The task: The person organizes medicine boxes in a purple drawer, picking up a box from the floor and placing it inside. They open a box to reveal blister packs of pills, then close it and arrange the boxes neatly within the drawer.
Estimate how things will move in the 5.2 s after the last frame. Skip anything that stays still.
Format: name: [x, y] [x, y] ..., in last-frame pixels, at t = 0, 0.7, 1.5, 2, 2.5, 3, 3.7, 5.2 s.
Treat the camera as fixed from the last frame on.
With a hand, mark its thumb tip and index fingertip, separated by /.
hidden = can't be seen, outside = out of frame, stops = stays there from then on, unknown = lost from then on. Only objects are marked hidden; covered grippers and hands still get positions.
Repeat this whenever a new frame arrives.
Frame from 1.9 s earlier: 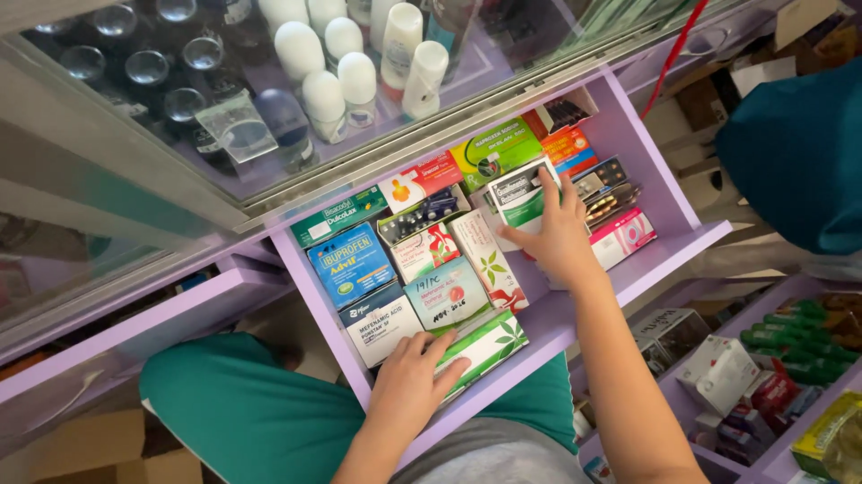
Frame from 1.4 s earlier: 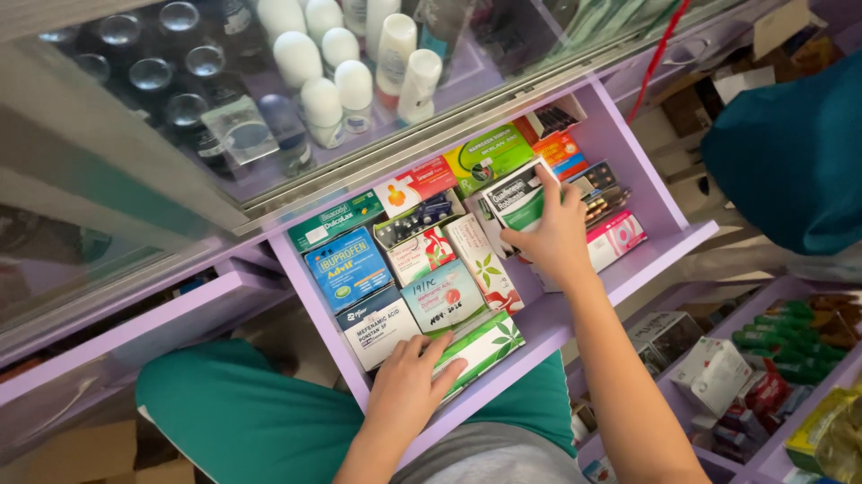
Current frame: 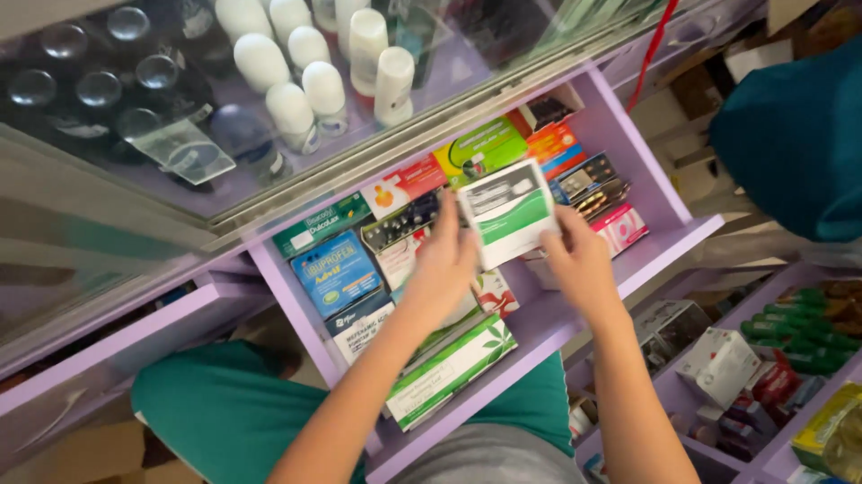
green and white Robitussin box: [509, 212] [379, 342] [376, 342] [380, 338] [383, 334] [382, 331] [381, 333] [377, 324]
small open white medicine box: hidden [521, 250] [521, 250] [529, 241] [536, 234] [537, 233] [534, 236] [524, 240]
left hand: [467, 236]/[435, 196] [373, 331]/[339, 283] [428, 325]/[420, 283] [429, 326]/[421, 281] [429, 325]/[421, 281] [426, 324]/[419, 282] [426, 324]/[419, 282] [513, 283]/[506, 237]
right hand: [548, 233]/[547, 212] [419, 331]/[416, 290] [509, 252]/[521, 216] [522, 260]/[553, 204] [530, 258]/[553, 198] [526, 258]/[558, 198] [524, 259]/[565, 198] [509, 270]/[542, 203]

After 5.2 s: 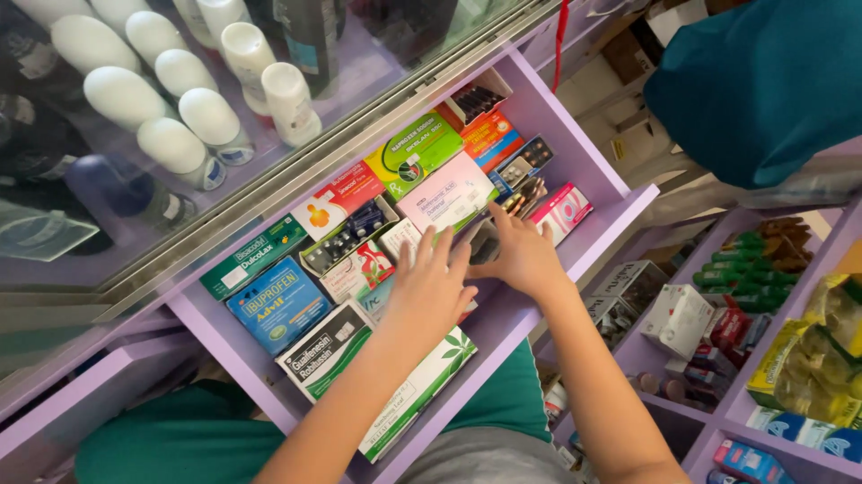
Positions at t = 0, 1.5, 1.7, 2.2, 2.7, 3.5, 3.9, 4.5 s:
small open white medicine box: [481, 243] [506, 289] [503, 287] [491, 288] [491, 288] [484, 283] [481, 263] [455, 251]
pink and white medicine box: [552, 222] [552, 222] [552, 222] [552, 222] [552, 222] [552, 222] [552, 222] [534, 246]
open box of amber capsule blister packs: [521, 200] [514, 218] [513, 218] [518, 209] [532, 198] stops
left hand: [472, 291]/[460, 244] [490, 297]/[526, 286] [481, 295]/[521, 271] [493, 249]/[490, 226] [515, 241]/[517, 220] [465, 266]/[467, 268] [462, 243]/[465, 240] [426, 249]/[425, 230]
right hand: [469, 275]/[495, 203] [514, 199]/[516, 189] [513, 202]/[516, 191] [554, 176]/[549, 166] [557, 176]/[557, 161] [548, 175]/[547, 162] [546, 173]/[546, 160] [549, 233]/[570, 199]

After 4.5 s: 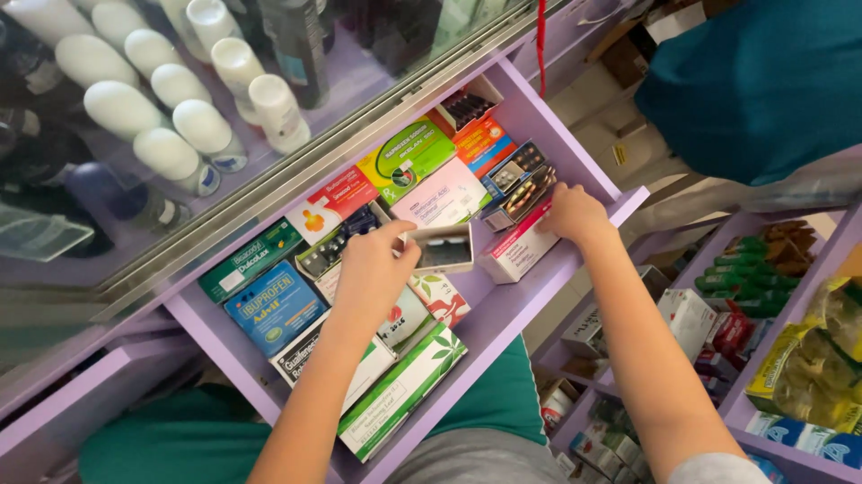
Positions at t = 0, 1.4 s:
pink and white medicine box: [524, 242] [489, 277]
left hand: [414, 247]/[412, 229] [436, 266]/[430, 252]
right hand: [540, 229]/[560, 195] [480, 235]/[476, 225]

